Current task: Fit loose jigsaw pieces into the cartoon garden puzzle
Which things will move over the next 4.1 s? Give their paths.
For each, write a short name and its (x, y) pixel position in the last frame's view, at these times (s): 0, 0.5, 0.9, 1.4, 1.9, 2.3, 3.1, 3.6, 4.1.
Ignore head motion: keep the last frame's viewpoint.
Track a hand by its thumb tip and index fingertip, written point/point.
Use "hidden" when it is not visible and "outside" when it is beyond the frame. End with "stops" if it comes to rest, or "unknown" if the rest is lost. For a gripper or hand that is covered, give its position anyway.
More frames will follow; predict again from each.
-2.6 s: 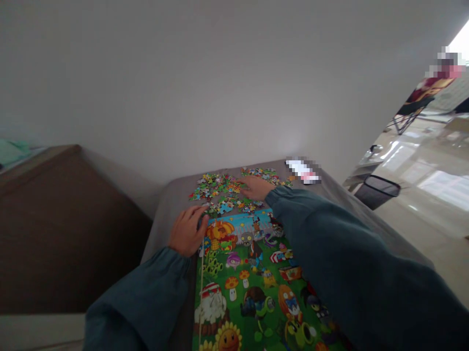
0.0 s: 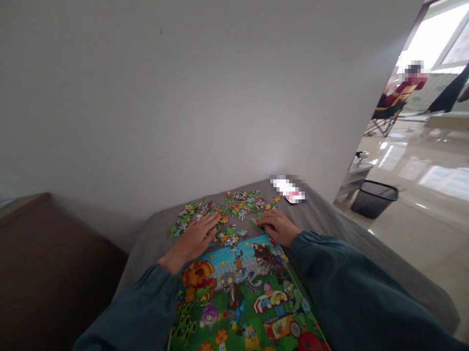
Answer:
blue and orange jigsaw piece: hidden hidden hidden hidden hidden (205, 215) (188, 272) (183, 292) (181, 292)
left hand: (215, 230)/(221, 217) (204, 231)/(213, 222) (197, 220)/(202, 209) (196, 217)/(204, 214) (204, 218)/(204, 211) (205, 219)/(206, 212) (186, 269)/(191, 264) (183, 297)/(184, 294) (183, 294)/(183, 288)

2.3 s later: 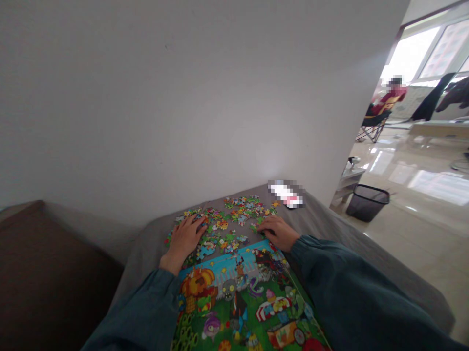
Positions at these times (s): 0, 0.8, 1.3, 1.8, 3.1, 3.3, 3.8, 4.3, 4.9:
blue and orange jigsaw piece: (204, 221) (188, 280) (183, 302) (181, 302) (181, 298) (181, 298) (181, 300) hidden hidden
left hand: (204, 226)/(205, 218) (187, 278)/(191, 272) (184, 307)/(184, 305) (184, 305)/(183, 298) (184, 301)/(185, 302) (186, 300)/(182, 302) (185, 289)/(186, 281) (201, 266)/(198, 253) (205, 253)/(204, 249)

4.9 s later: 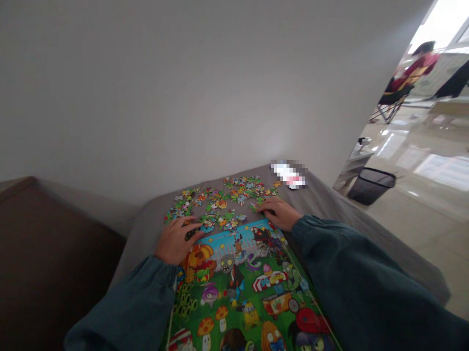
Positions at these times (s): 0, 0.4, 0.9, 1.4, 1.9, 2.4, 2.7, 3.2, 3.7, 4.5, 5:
sky-blue jigsaw piece: (205, 228) (203, 232) (202, 229) (211, 240) (216, 240) (219, 243) (222, 241) (222, 241) (222, 241) (222, 241) hidden
left hand: (203, 230)/(202, 227) (200, 231)/(201, 229) (200, 233)/(200, 226) (210, 252)/(211, 244) (214, 255)/(216, 248) (218, 249)/(218, 246) (218, 256)/(225, 243) (209, 250)/(223, 237) (204, 249)/(214, 238) (217, 236)/(221, 227) (228, 226)/(231, 213)
right hand: (266, 212)/(257, 214) (266, 212)/(257, 214) (266, 212)/(257, 214) (266, 212)/(257, 214) (266, 212)/(257, 214) (266, 212)/(257, 214) (266, 212)/(257, 214) (256, 244)/(246, 217) (256, 245)/(245, 220) (254, 224)/(247, 218) (259, 214)/(253, 214)

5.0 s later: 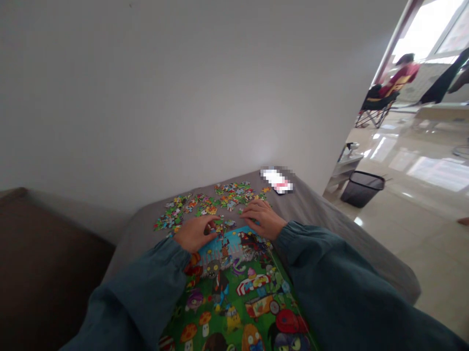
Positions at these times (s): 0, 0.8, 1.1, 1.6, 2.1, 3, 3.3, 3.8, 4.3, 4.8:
dark multicolored jigsaw piece: (229, 223) (231, 219) (233, 219) (261, 239) (259, 241) (260, 242) (257, 237) (258, 239) (260, 242) (258, 245)
left hand: (215, 233)/(219, 220) (232, 225)/(231, 222) (232, 220)/(234, 216) (260, 244)/(265, 241) (260, 270)/(264, 248) (260, 248)/(262, 245) (259, 242)/(260, 234) (258, 244)/(264, 242) (261, 248)/(263, 245) (251, 240)/(254, 228)
right hand: (246, 220)/(240, 220) (248, 218)/(241, 218) (246, 218)/(239, 215) (254, 211)/(245, 210) stops

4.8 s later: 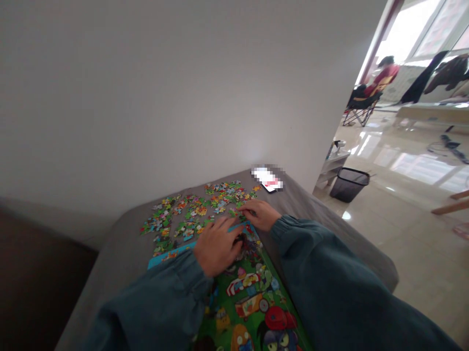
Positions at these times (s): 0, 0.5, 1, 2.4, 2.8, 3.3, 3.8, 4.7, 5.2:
gray patterned jigsaw piece: hidden hidden (154, 206) (223, 265) (222, 257) (206, 256) stops
left hand: (241, 240)/(244, 227) (146, 229)/(150, 222) (154, 208)/(156, 202) (221, 275)/(224, 264) (216, 275)/(229, 262) (200, 262)/(210, 256) (199, 262)/(207, 258) (199, 262)/(207, 258) (183, 251)/(189, 244)
right hand: (245, 211)/(237, 211) (245, 212)/(236, 211) (246, 213)/(237, 213) (231, 274)/(220, 258) (227, 274)/(217, 256) (239, 264)/(231, 257) (239, 262)/(233, 256) (238, 264)/(232, 256) (239, 209)/(237, 201)

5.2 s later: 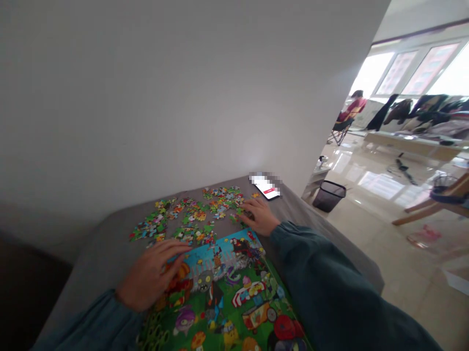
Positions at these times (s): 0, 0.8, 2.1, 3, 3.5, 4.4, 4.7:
purple and green jigsaw piece: (243, 212) (183, 319) (187, 318) stops
left hand: (186, 259)/(191, 251) (181, 275)/(185, 242) (178, 265)/(185, 242) (178, 261)/(184, 242) (187, 244)/(189, 231) (199, 235)/(206, 229) (188, 223)/(185, 221)
right hand: (241, 215)/(239, 207) (192, 316)/(184, 314) (195, 343)/(187, 325) (195, 311)/(193, 292) (243, 221)/(239, 222) stops

